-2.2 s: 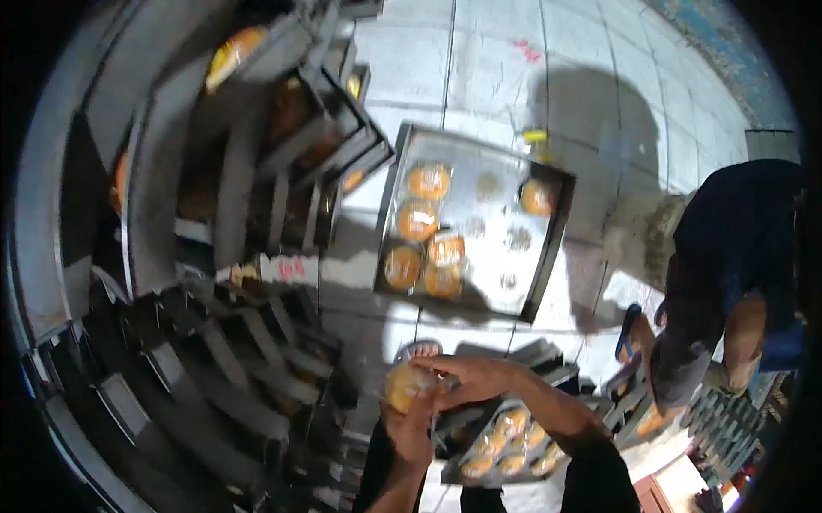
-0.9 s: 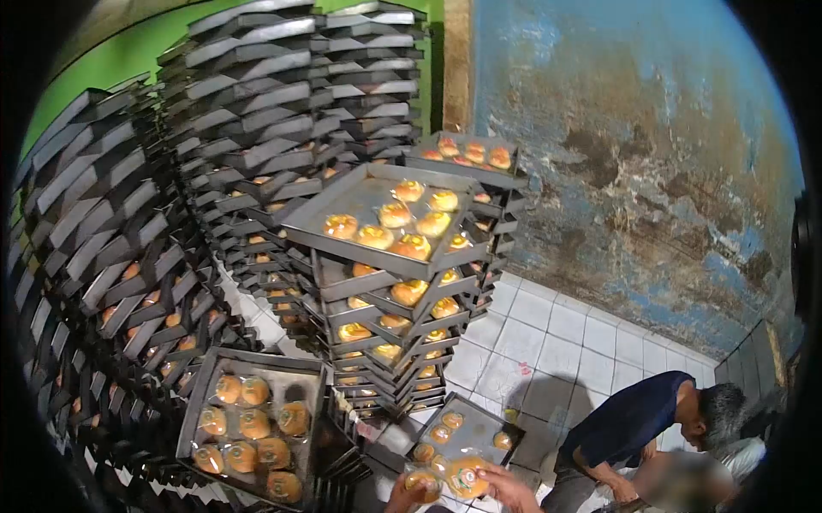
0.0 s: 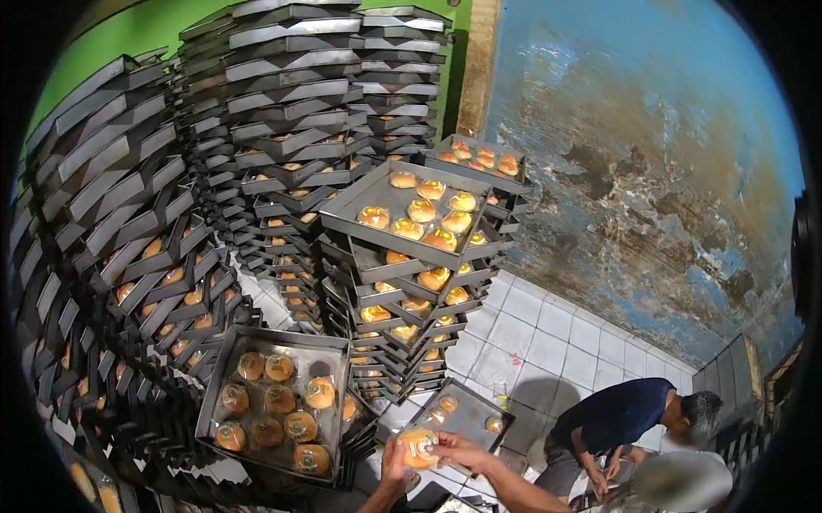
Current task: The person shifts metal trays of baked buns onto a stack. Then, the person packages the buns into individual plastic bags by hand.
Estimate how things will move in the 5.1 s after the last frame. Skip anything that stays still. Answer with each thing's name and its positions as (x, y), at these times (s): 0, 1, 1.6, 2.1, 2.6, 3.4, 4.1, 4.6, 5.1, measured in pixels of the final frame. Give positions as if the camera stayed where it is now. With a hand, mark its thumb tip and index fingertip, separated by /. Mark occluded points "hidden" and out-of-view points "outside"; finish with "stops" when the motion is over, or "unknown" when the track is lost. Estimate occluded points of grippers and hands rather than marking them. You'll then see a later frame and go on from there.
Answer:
wrapped bun: (422, 431) (422, 431) (422, 431) (422, 431) (423, 434) (407, 456) outside hidden hidden
wrapped bun: (437, 418) (437, 418) (437, 418) (437, 418) (437, 418) (406, 464) outside outside outside
left hand: (395, 441)/(400, 432) (433, 471)/(434, 467) (438, 469)/(438, 470) (416, 445)/(415, 449) (419, 441)/(420, 443) (415, 448)/(411, 445) outside unknown
right hand: (429, 447)/(423, 443) outside (468, 494)/(468, 494) (428, 429)/(434, 425) (430, 427)/(434, 426) (435, 438)/(452, 430) outside outside unknown

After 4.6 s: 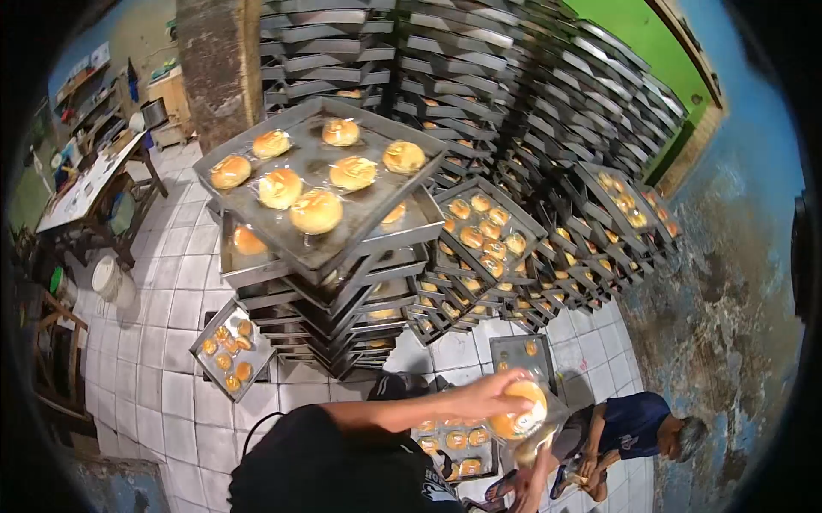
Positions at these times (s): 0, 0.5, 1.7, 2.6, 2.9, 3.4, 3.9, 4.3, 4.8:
wrapped bun: (518, 410) (302, 141) (363, 135) hidden hidden hidden hidden hidden hidden
wrapped bun: (533, 448) (566, 326) (315, 156) hidden hidden hidden hidden hidden hidden
left hand: (531, 404)/(537, 383) (297, 115)/(280, 107) (319, 152)/(314, 142) (458, 477)/(472, 469) (390, 465)/(402, 460) (320, 442)/(320, 438) outside outside outside
right hand: (542, 452)/(540, 443) (541, 346)/(580, 286) (455, 283)/(455, 247) unknown

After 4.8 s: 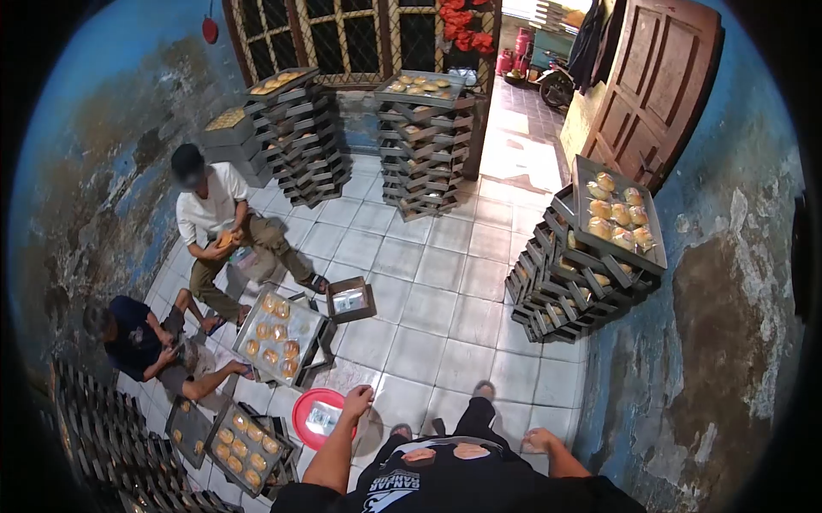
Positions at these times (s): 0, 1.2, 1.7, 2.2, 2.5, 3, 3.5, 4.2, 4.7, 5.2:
white bucket with red lid: (322, 418) (322, 418) (322, 418) (322, 418) (322, 418) (322, 418) (322, 418) (325, 421) (352, 415) (381, 402)
stack of clear plastic bags: (324, 418) (324, 418) (324, 418) (324, 418) (324, 418) (324, 418) (324, 418) (324, 418) (324, 418) (376, 405)
left hand: (371, 391)/(372, 390) (414, 434)/(413, 437) (367, 403)/(371, 402) (490, 483)/(492, 480) (502, 501)/(502, 497) outside (364, 502)/(364, 500) (319, 444)/(311, 450) (348, 443)/(331, 441) (380, 430)/(366, 434)
right hand: (520, 438)/(522, 437) (502, 339)/(501, 332) (495, 336)/(493, 334) (436, 336)/(432, 337) (445, 384)/(436, 380) (443, 432)/(433, 425) (431, 390)/(430, 384) (443, 489)/(451, 473) (453, 488)/(457, 476) (382, 396)/(380, 387)

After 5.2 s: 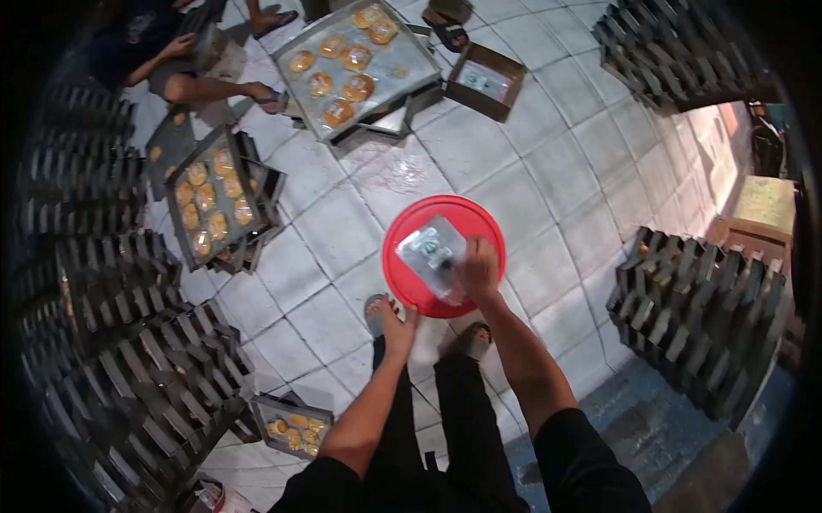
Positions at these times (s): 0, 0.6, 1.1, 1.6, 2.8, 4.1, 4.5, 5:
stack of clear plastic bags: (434, 258) (432, 270) (336, 396) (293, 361) (453, 281) (454, 268) stops
round golden bun: hidden hidden hidden (373, 102) (373, 102) (375, 102) (366, 121) (359, 314)
clear printed plastic bag: hidden hidden hidden hidden hidden (332, 293) (323, 282) (322, 314)
left hand: (414, 307)/(388, 294) (402, 325)/(388, 312) (308, 388)/(312, 375) (275, 366)/(282, 363) (452, 316)/(419, 313) (340, 296)/(349, 286) (335, 306)/(340, 290) (318, 322)/(325, 315)
right hand: (460, 262)/(469, 247) (445, 280)/(451, 263) (345, 392)/(346, 372) (405, 212)/(390, 200) (452, 285)/(416, 266) (362, 96)/(371, 86) (361, 121)/(364, 116) (381, 324)/(352, 316)

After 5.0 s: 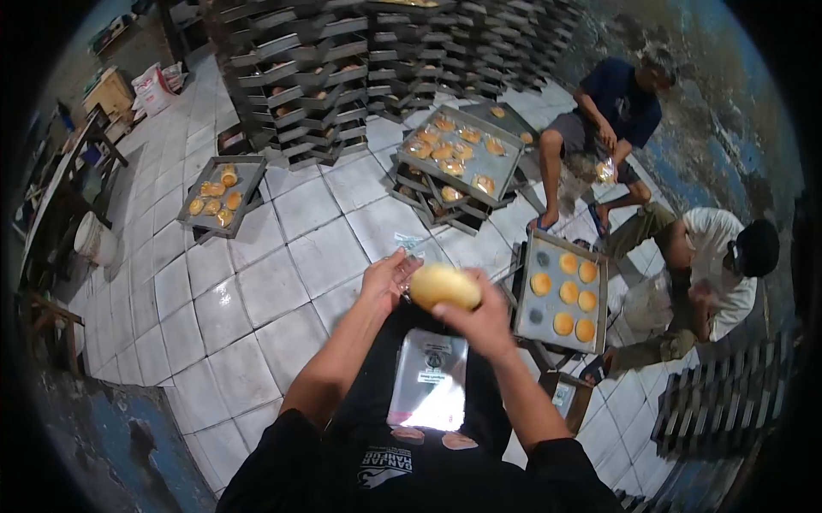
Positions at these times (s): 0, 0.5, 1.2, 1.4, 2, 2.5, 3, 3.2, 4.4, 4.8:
round golden bun: (444, 289) (412, 281) (399, 241) (394, 245) (401, 306) (419, 306) (415, 322) (421, 323) (427, 339) (533, 317)
clear printed plastic bag: (408, 255) (418, 238) (414, 245) (401, 246) (404, 303) (422, 290) (418, 313) (422, 315) (427, 339) (533, 317)
left hand: (402, 250)/(405, 258) (398, 253)/(427, 258) (378, 248)/(395, 237) (354, 240)/(393, 232) (366, 277)/(390, 272) (380, 261)/(393, 272) (396, 268)/(405, 284) (402, 273)/(408, 288) (416, 311)/(419, 314) (415, 361)/(429, 339)
right hand: (447, 306)/(453, 281) (419, 317)/(417, 291) (404, 290)/(391, 259) (394, 307)/(390, 291) (416, 313)/(418, 298) (442, 271)/(443, 283) (446, 273)/(439, 269) (456, 276)/(451, 264) (453, 339)/(460, 318) (526, 335)/(550, 319)

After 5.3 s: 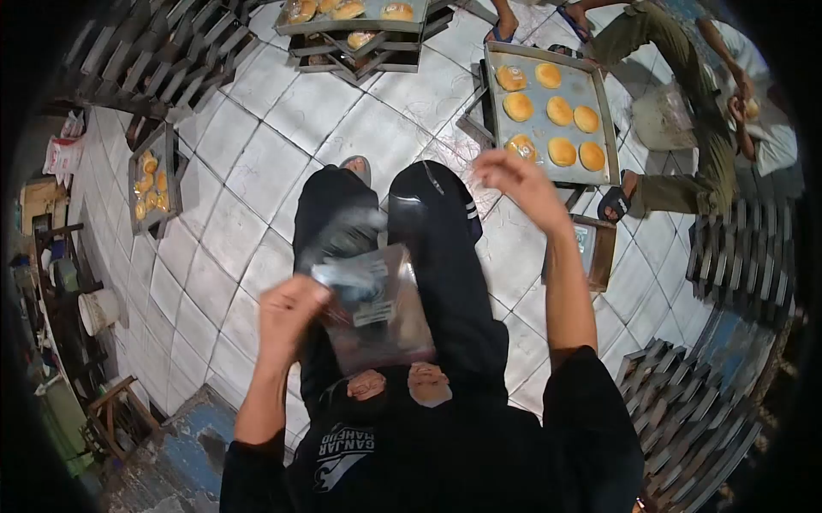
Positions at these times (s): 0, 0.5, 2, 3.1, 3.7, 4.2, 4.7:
stack of clear plastic bags: (378, 314) (378, 314) (378, 314) (378, 314) (378, 314) (375, 311) (365, 282)
round golden bun: (561, 151) (561, 154) (296, 133) (359, 195) (389, 203) (566, 160) (566, 160)
clear printed plastic bag: (349, 263) (275, 231) (349, 124) (372, 179) (394, 201) (566, 160) (566, 160)
left hand: (319, 290)/(325, 294) (322, 190)/(327, 204) (221, 187)/(245, 149) (241, 205)/(265, 204) (290, 236)/(298, 236) (335, 309)/(342, 298) (279, 223)/(291, 235)
right hand: (493, 184)/(486, 171) (566, 146)/(568, 156) (282, 232)/(242, 197) (276, 217)/(296, 207) (349, 263)/(359, 241) (452, 282)/(466, 240) (497, 183)/(501, 182)

